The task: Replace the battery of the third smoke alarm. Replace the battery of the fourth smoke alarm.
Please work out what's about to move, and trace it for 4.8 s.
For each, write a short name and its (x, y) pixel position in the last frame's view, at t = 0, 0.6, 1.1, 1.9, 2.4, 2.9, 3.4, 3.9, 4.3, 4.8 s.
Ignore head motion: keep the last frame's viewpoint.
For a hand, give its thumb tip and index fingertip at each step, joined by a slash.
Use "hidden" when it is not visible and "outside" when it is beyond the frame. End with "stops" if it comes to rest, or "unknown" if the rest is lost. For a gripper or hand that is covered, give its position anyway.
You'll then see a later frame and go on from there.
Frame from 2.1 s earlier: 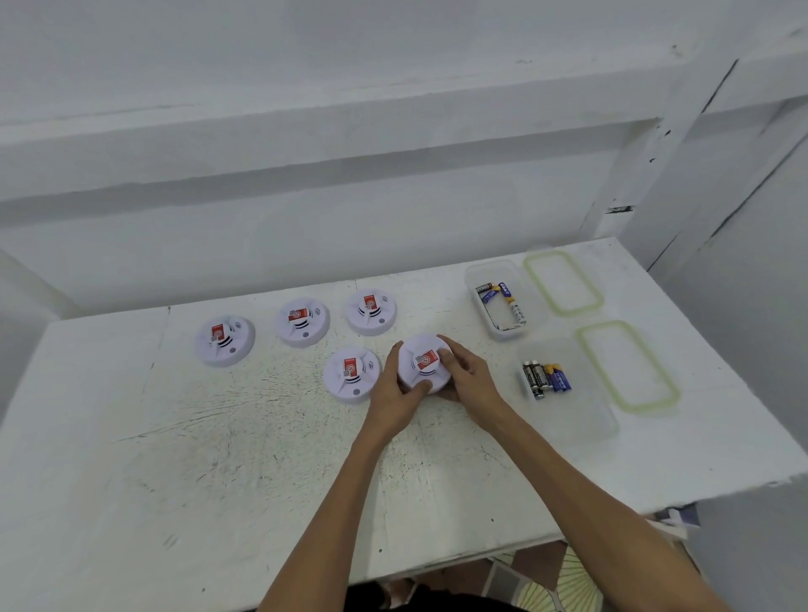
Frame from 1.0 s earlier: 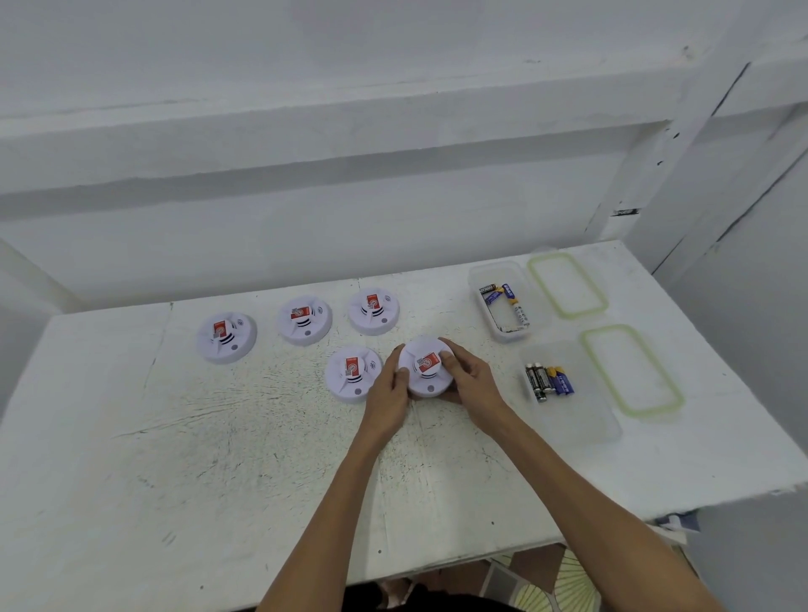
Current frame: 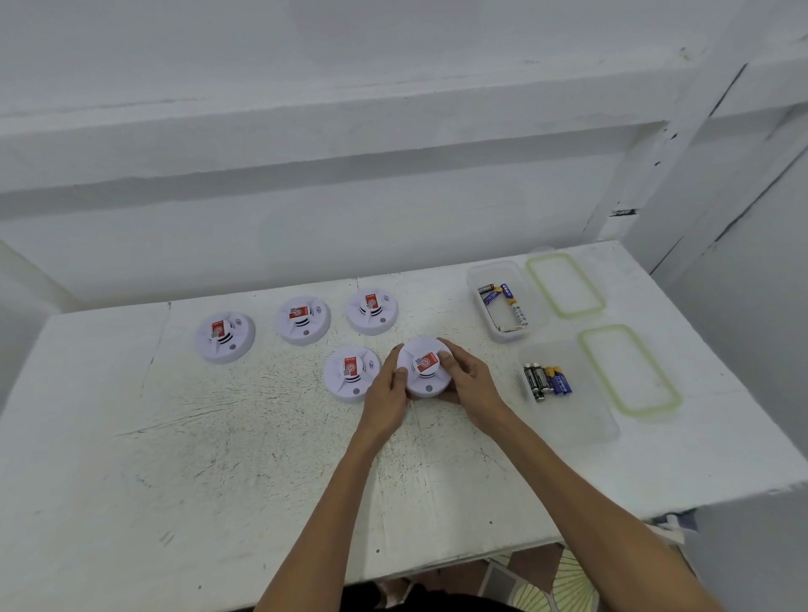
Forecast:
white round smoke alarm: (425, 366) (426, 366) (425, 366) (425, 365) (425, 366) (401, 361) (267, 386) (265, 381) stops
left hand: (403, 365)/(402, 344) (403, 365)/(402, 345) (403, 365)/(402, 344) (402, 366)/(401, 345) (402, 365)/(399, 345) (418, 389)/(382, 345) (270, 407)/(242, 375) (274, 406)/(235, 380) (341, 402)/(296, 363) (371, 397)/(338, 355)
right hand: (442, 353)/(433, 341) (442, 354)/(433, 342) (441, 353)/(433, 342) (442, 354)/(433, 341) (441, 354)/(433, 342) (420, 343)/(424, 339) (281, 372)/(284, 360) (279, 391)/(279, 379) (344, 391)/(348, 351) (359, 403)/(364, 354)

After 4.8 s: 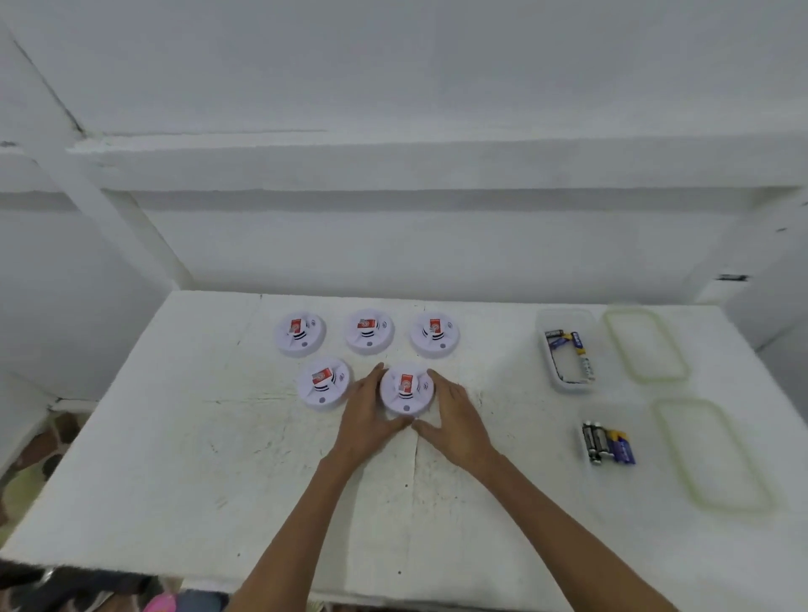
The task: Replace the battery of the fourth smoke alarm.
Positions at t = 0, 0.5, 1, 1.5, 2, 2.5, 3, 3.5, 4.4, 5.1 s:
white round smoke alarm: (407, 389) (448, 399) (491, 413) (492, 412) (487, 411) (480, 411) (466, 410) (488, 408) (495, 412) (498, 413)
white plastic mounting plate: hidden hidden (493, 410) (493, 409) (489, 409) (490, 396) (521, 398) hidden hidden hidden
blue and yellow AA battery: hidden hidden hidden hidden hidden hidden (467, 393) (506, 399) hidden (520, 405)
black AA battery: hidden hidden hidden hidden hidden hidden (466, 401) (495, 402) (505, 412) (505, 416)
left hand: (418, 420)/(396, 372) (449, 413)/(431, 378) (476, 416)/(470, 381) (466, 400)/(473, 381) (457, 396)/(470, 383) (457, 391)/(469, 378) (443, 384)/(450, 392) (473, 386)/(475, 384) (485, 404)/(487, 384) (486, 405)/(487, 383)
right hand: (406, 423)/(419, 377) (461, 417)/(469, 390) (510, 415)/(532, 399) (482, 427)/(513, 400) (474, 428)/(507, 391) (493, 405)/(511, 389) (518, 415)/(542, 404) (505, 404)/(517, 390) (518, 399)/(524, 397) (518, 404)/(524, 393)

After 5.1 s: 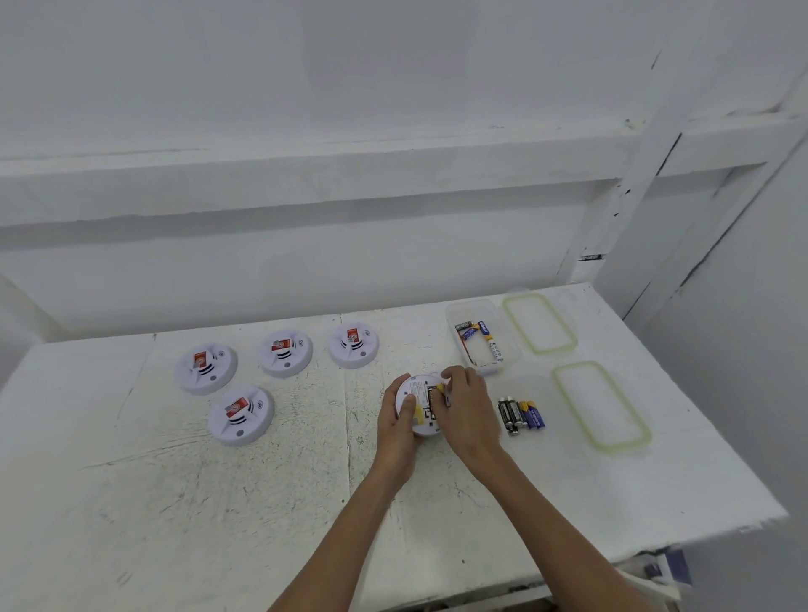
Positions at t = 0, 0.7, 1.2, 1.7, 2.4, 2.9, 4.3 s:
white round smoke alarm: (423, 404) (426, 405) (428, 405) (424, 403) (418, 403) (417, 403) (408, 391)
left hand: (410, 399)/(408, 378) (411, 396)/(409, 378) (412, 396)/(412, 377) (413, 396)/(412, 377) (408, 392)/(409, 374) (405, 395)/(407, 377) (393, 385)/(393, 366)
right hand: (439, 390)/(442, 379) (504, 372)/(505, 364) (537, 398)/(527, 399) (445, 408)/(444, 395) (428, 418)/(426, 395) (436, 417)/(427, 408) (513, 343)/(517, 357)

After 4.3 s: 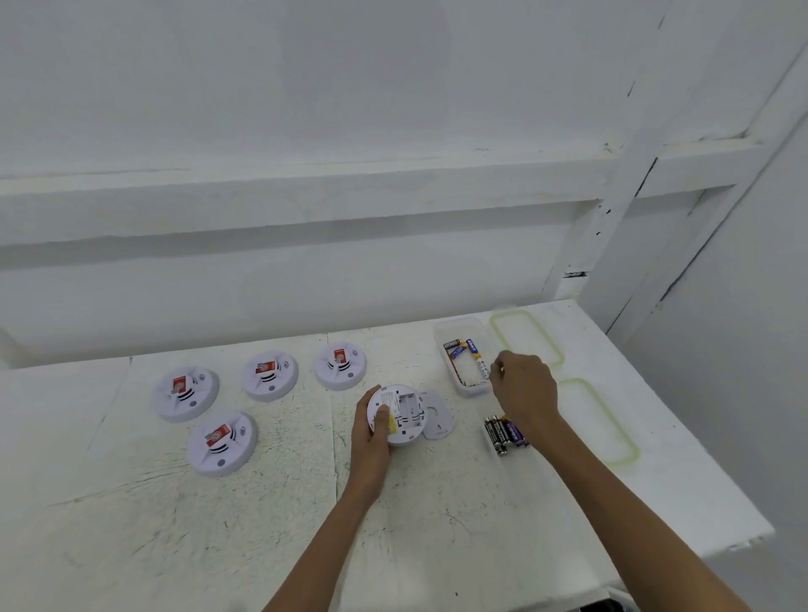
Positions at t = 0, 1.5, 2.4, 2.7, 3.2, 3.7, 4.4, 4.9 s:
blue and yellow AA battery: (456, 351) (452, 340) (402, 416) (401, 410) (413, 413) stops
right hand: (502, 363)/(505, 377) (457, 342)/(465, 339) (405, 407)/(410, 408) (402, 414)/(411, 408) (480, 354)/(476, 353) (474, 361)/(472, 351) (473, 339)/(465, 335) (478, 343)/(477, 351)

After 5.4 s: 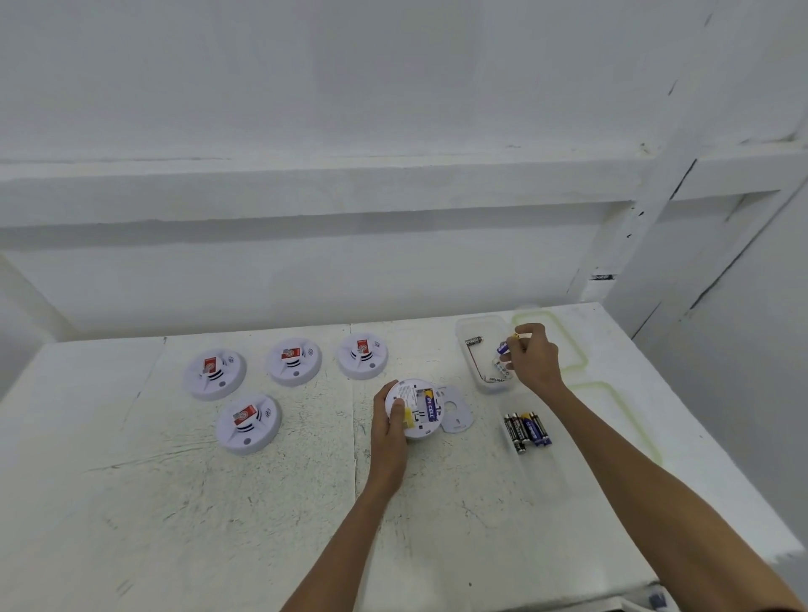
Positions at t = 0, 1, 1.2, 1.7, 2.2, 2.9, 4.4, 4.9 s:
white round smoke alarm: (415, 408) (411, 399) (412, 395) (410, 392) (416, 395) (415, 394) (390, 396) (388, 403)
white plastic mounting plate: (456, 410) (456, 410) (456, 410) hidden hidden hidden (440, 402) (444, 387)
blue and yellow AA battery: (431, 405) (426, 406) (427, 401) (429, 400) (431, 399) (429, 403) (398, 407) (389, 418)
blue and yellow AA battery: (505, 346) (460, 363) (438, 375) (425, 393) (423, 394) (424, 395) (397, 400) (389, 409)
left hand: (398, 401)/(396, 383) (413, 417)/(390, 386) (420, 408)/(389, 380) (417, 408)/(391, 378) (393, 399)/(390, 378) (392, 400)/(388, 381) (384, 401)/(362, 374) (362, 394)/(375, 383)
right hand: (516, 339)/(519, 334) (468, 352)/(465, 352) (447, 365)/(447, 360) (416, 401)/(414, 388) (403, 406)/(425, 368) (412, 396)/(431, 376) (442, 419)/(453, 400) (438, 406)/(458, 373)

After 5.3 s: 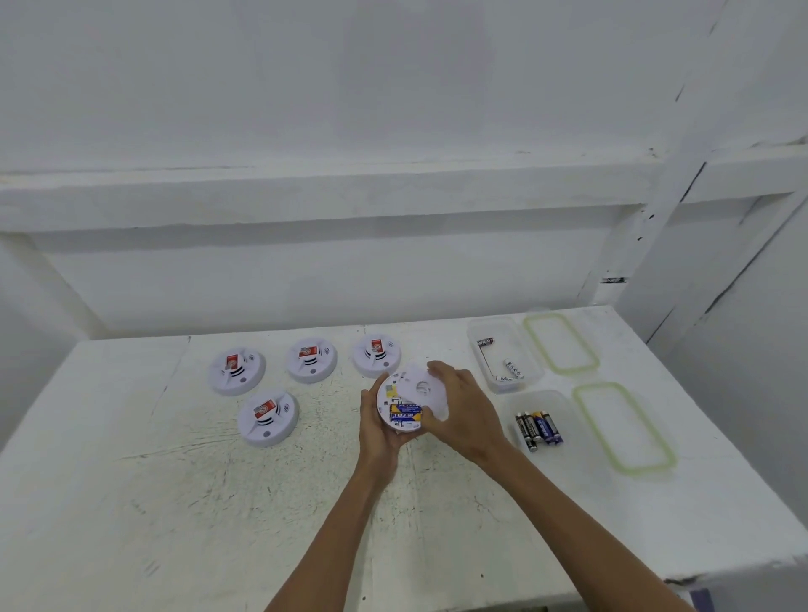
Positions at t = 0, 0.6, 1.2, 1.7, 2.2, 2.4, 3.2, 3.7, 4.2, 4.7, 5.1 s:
white round smoke alarm: (405, 401) (408, 402) (412, 398) (408, 396) (410, 389) (410, 388) (411, 384) (417, 388) (414, 388) (433, 373) (433, 382)
left hand: (369, 394)/(395, 383) (383, 397)/(401, 386) (384, 396)/(403, 381) (381, 392)/(396, 378) (395, 384)/(388, 369) (393, 383)/(387, 370) (394, 381)/(392, 365) (393, 373)/(422, 369) (392, 377)/(421, 368) (410, 380)/(417, 362) (410, 386)/(405, 372)
right hand: (424, 410)/(434, 363) (409, 412)/(419, 377) (411, 408)/(421, 370) (412, 407)/(421, 368) (408, 417)/(428, 380) (412, 416)/(428, 380) (413, 412)/(437, 382) (404, 399)/(438, 379) (401, 397)/(438, 388) (441, 370)/(435, 379) (458, 378)/(448, 384)

